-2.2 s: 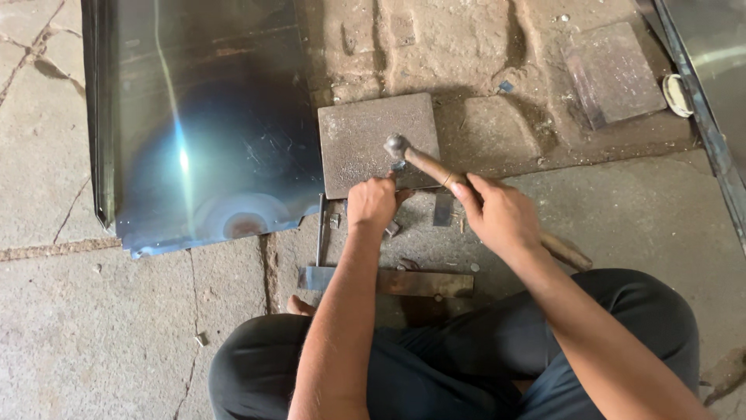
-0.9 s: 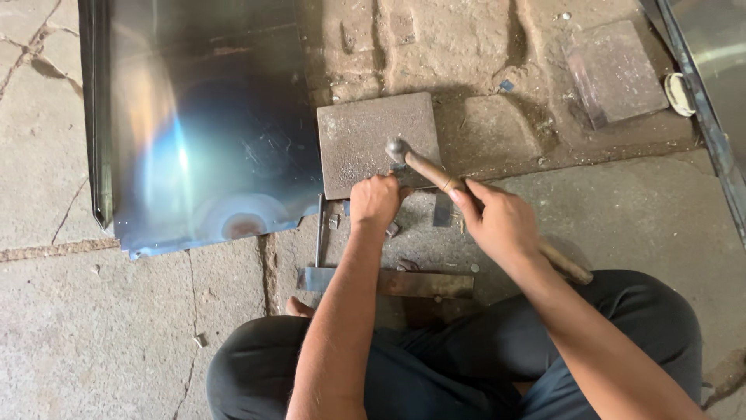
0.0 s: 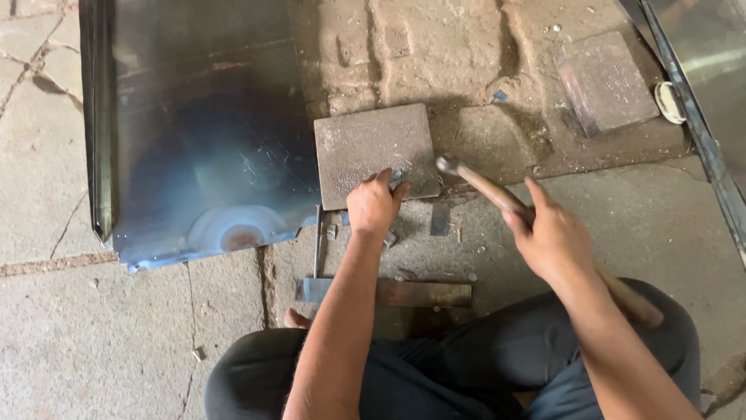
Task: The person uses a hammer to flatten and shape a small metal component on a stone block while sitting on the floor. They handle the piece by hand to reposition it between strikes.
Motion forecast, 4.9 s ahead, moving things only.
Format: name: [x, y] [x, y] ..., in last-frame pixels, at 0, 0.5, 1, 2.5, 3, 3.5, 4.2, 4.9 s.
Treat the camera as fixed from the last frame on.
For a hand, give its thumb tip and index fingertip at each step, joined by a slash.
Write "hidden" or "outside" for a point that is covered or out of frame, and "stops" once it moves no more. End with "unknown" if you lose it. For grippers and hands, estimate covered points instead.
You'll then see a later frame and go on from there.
wooden-handled hammer: [515, 210] [546, 244] [546, 244] [546, 244] [534, 231] [480, 190] [451, 198] hidden
small folded metal piece: [396, 178] [404, 162] [443, 174] [447, 180] [391, 174] [391, 180] [391, 178] hidden
left hand: [407, 186]/[389, 177] [402, 163]/[398, 162] [432, 168]/[437, 166] [441, 191]/[439, 189] [393, 182]/[393, 190] [399, 185]/[396, 201] [397, 183]/[394, 195] [411, 213]/[397, 171]
right hand: [504, 213]/[528, 181] [455, 202]/[457, 184] [453, 186]/[447, 181] [456, 182]/[453, 175] [471, 213]/[491, 171] [476, 192]/[476, 168] [441, 200]/[447, 176] [462, 183]/[490, 150]

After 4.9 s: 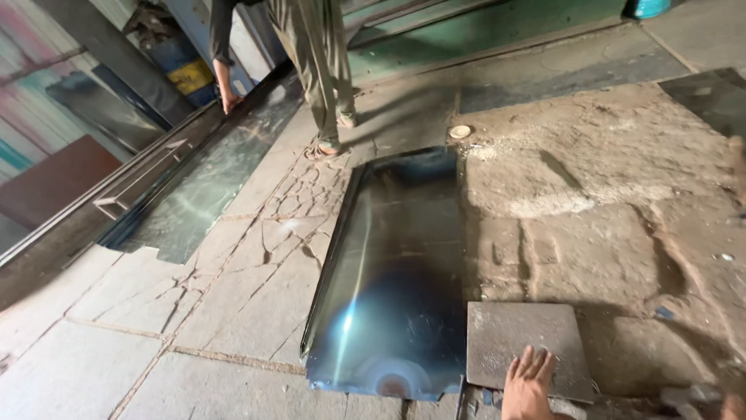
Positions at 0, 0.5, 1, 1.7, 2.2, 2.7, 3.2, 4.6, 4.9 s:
wooden-handled hammer: hidden hidden outside outside outside outside outside [612, 367] [612, 372]
small folded metal piece: hidden hidden [596, 371] [615, 370] [631, 366] [591, 353] [541, 335] [547, 338] [548, 339]
left hand: [563, 399]/[546, 348] [531, 368]/[546, 361] [614, 378]/[601, 360] [612, 363]/[609, 356] [632, 370]/[620, 353] [598, 353]/[590, 343] [549, 338]/[543, 332] [552, 343]/[542, 336] [554, 344]/[543, 336]
right hand: [631, 382]/[666, 351] [596, 389]/[640, 347] [607, 402]/[611, 389] [638, 379]/[632, 372] [646, 363]/[642, 356] [643, 366]/[638, 356] [655, 412]/[661, 386] [637, 388]/[654, 413] [626, 390]/[654, 419]

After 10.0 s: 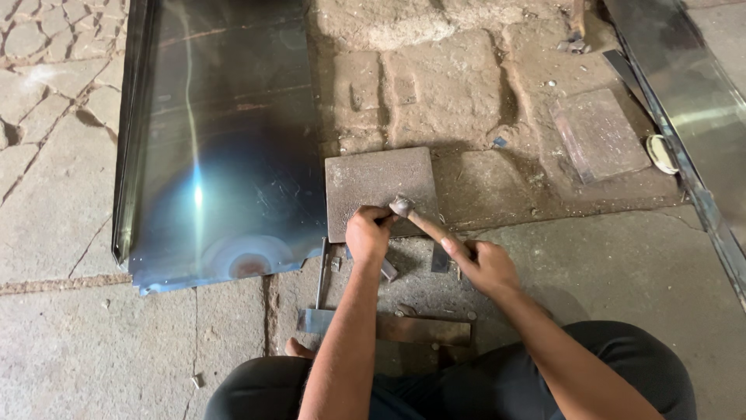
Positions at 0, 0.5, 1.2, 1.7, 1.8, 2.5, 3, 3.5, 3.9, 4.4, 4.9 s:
wooden-handled hammer: [453, 246] [477, 234] [461, 237] [447, 238] [447, 237] [453, 246] [453, 248] [450, 247] [450, 250] [506, 251] [529, 276]
left hand: [394, 217]/[387, 212] [387, 215]/[388, 208] [404, 238]/[388, 218] [401, 235]/[383, 218] [402, 237]/[381, 213] [406, 246]/[382, 219] [403, 247]/[380, 218] [398, 253]/[353, 195] [399, 256]/[349, 194] [399, 238]/[387, 219] [390, 213]/[387, 211]
right hand: [446, 247]/[464, 262] [464, 234]/[475, 253] [447, 236]/[456, 258] [435, 240]/[457, 263] [437, 240]/[458, 259] [442, 244]/[462, 268] [440, 244]/[464, 268] [439, 244]/[463, 270] [436, 249]/[462, 268] [481, 265]/[504, 262] [453, 241]/[463, 226]

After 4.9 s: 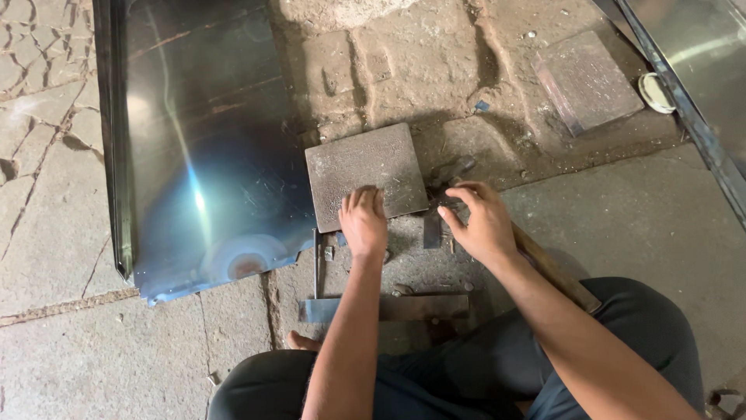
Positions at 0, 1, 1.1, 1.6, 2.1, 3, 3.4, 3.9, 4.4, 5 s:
small folded metal piece: [391, 194] [432, 191] [430, 195] [427, 196] [430, 194] [435, 198] [433, 205] [406, 203] [399, 206] [395, 203]
left hand: [379, 190]/[376, 189] [425, 189]/[427, 188] [420, 188]/[426, 190] [417, 187]/[423, 195] [416, 188]/[417, 188] [422, 204]/[429, 198] [416, 209]/[417, 208] [405, 201]/[398, 196] [401, 202]/[396, 201] [403, 202]/[392, 205]
right hand: [443, 210]/[451, 193] [439, 206]/[433, 209] [438, 208]/[434, 210] [434, 210]/[431, 207] [438, 209]/[436, 206] [442, 203]/[440, 198] [440, 206]/[434, 198] [442, 219]/[437, 202] [447, 218]/[444, 201] [448, 219]/[446, 203]

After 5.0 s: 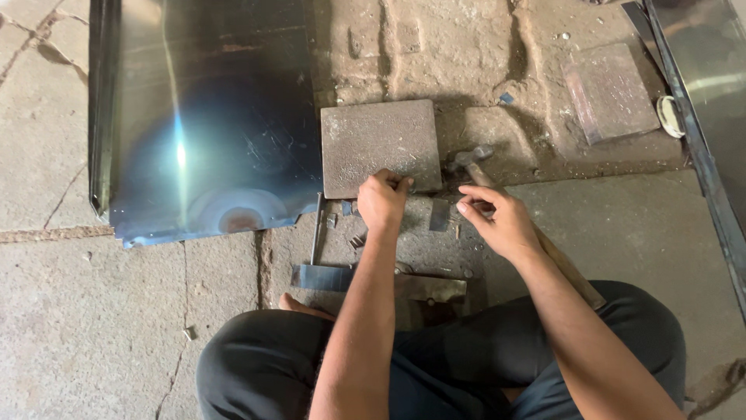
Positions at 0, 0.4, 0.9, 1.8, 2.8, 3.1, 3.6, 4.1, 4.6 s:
wooden-handled hammer: [536, 232] [528, 216] [515, 214] [502, 221] [547, 253] [556, 252] stops
small folded metal piece: [402, 181] [402, 177] [414, 183] [414, 183] [404, 166] [402, 165] [422, 161] [471, 185] [422, 173]
left hand: [410, 181]/[398, 182] [415, 178]/[396, 180] [423, 185]/[400, 183] [413, 180]/[399, 177] [383, 168]/[376, 160] [404, 182]/[389, 163] [423, 163]/[415, 159] [460, 176]/[453, 169] [421, 181]/[421, 171]
right hand: [461, 206]/[461, 189] [494, 229]/[521, 189] [496, 220]/[530, 234] [485, 226]/[511, 244] [489, 211]/[504, 192] [482, 215]/[496, 192] [477, 209]/[483, 193] [489, 193]/[479, 190] [469, 207]/[466, 206]

